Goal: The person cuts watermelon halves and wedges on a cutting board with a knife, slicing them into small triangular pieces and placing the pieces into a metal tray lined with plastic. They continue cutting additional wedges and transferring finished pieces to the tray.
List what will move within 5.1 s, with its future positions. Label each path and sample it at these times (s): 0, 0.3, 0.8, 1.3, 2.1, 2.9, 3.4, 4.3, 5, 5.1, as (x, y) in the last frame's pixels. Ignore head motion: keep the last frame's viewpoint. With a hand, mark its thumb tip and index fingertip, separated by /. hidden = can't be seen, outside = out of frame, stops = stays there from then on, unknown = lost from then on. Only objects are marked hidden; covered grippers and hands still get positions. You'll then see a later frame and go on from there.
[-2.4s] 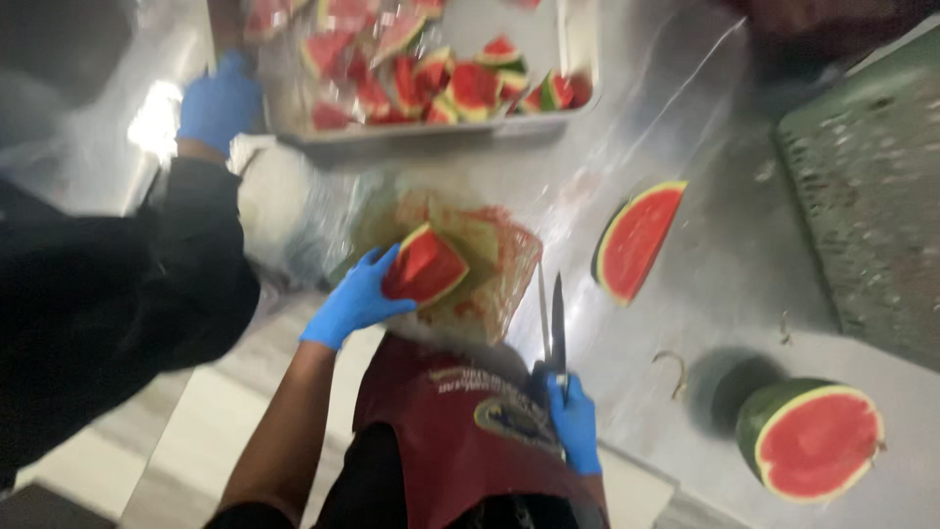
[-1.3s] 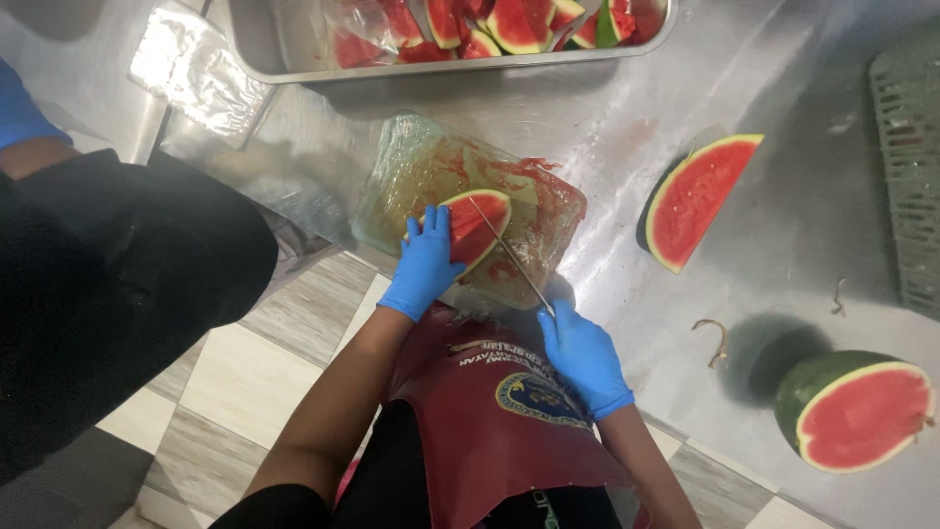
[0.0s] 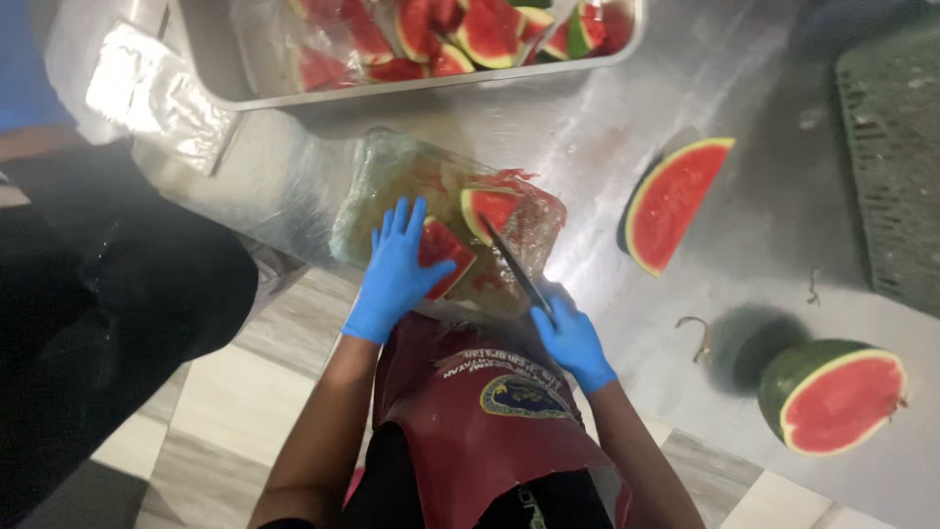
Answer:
kitchen knife: (519, 273) (572, 279) (542, 256) (532, 258) (563, 262) (601, 300) (606, 298) (608, 306) (561, 285) (559, 282)
watermelon wedge tip piece: (489, 212) (491, 208) (515, 233) (524, 237) (529, 224) (539, 201) (538, 208) (556, 12) hidden hidden
left hand: (450, 266)/(419, 199) (496, 216)/(511, 181) (513, 238)/(499, 200) (514, 242)/(499, 203) (540, 256)/(495, 192) (553, 212)/(547, 186) (549, 209)/(542, 185) (587, 13)/outside (444, 277)/(425, 216) (445, 280)/(433, 217)
right hand: (536, 311)/(542, 302) (574, 321)/(577, 305) (550, 315)/(559, 288) (542, 311)/(549, 299) (567, 302)/(571, 291) (589, 339)/(582, 340) (592, 337)/(583, 337) (592, 346)/(583, 346) (574, 334)/(580, 310) (571, 334)/(578, 310)

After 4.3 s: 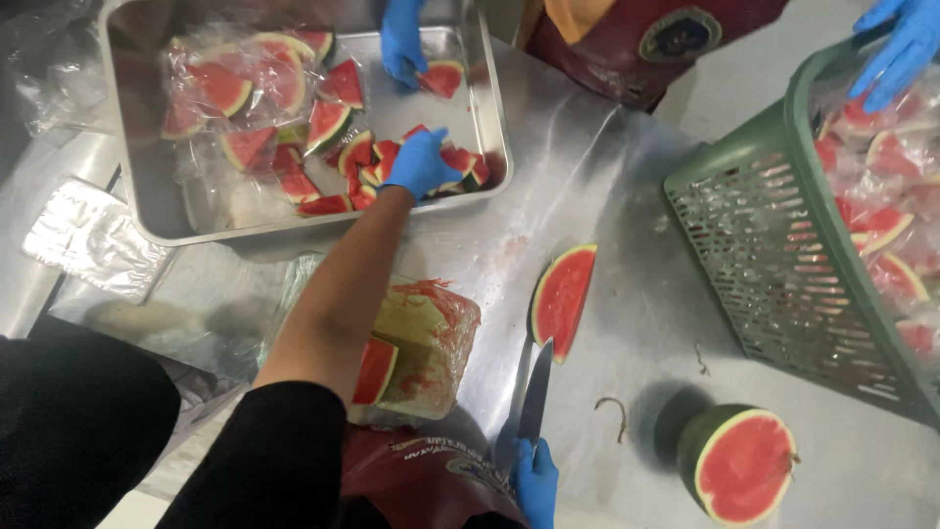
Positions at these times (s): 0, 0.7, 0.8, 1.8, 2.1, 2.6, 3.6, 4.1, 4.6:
kitchen knife: (535, 400) (484, 383) (480, 381) (437, 403) (435, 403) (426, 391) (415, 380) (415, 384) (409, 371)
watermelon wedge: (370, 370) (369, 361) (376, 361) (397, 375) stops
left hand: (471, 166)/(455, 119) (374, 387)/(353, 329) (375, 390)/(361, 330) (399, 404)/(378, 340) (401, 407)/(375, 345) (405, 413)/(378, 351) (408, 408)/(378, 347) stops
right hand: (524, 442)/(516, 443) (500, 431)/(504, 407) (496, 431)/(501, 406) (466, 450)/(470, 429) (466, 451)/(470, 431) (450, 436)/(459, 432) (445, 423)/(457, 399) (440, 427)/(454, 428) (440, 411)/(444, 397)

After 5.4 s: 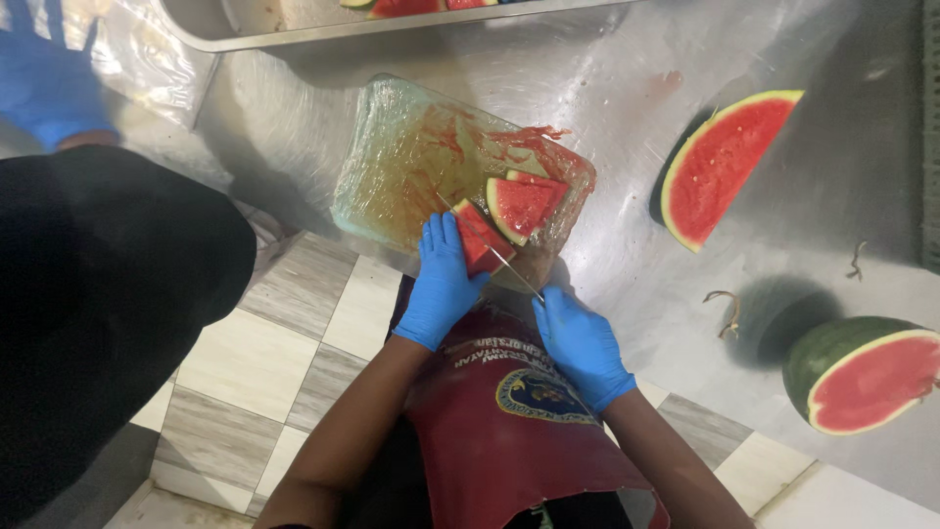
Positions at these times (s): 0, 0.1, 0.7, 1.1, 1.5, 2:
kitchen knife: (504, 262) (503, 262) (496, 245) (490, 226) (489, 259) (488, 253)
right hand: (537, 305)/(550, 301) (538, 306)/(550, 303) (532, 294)/(541, 283) (523, 269)/(535, 261) (527, 304)/(543, 305) (526, 298)/(538, 300)

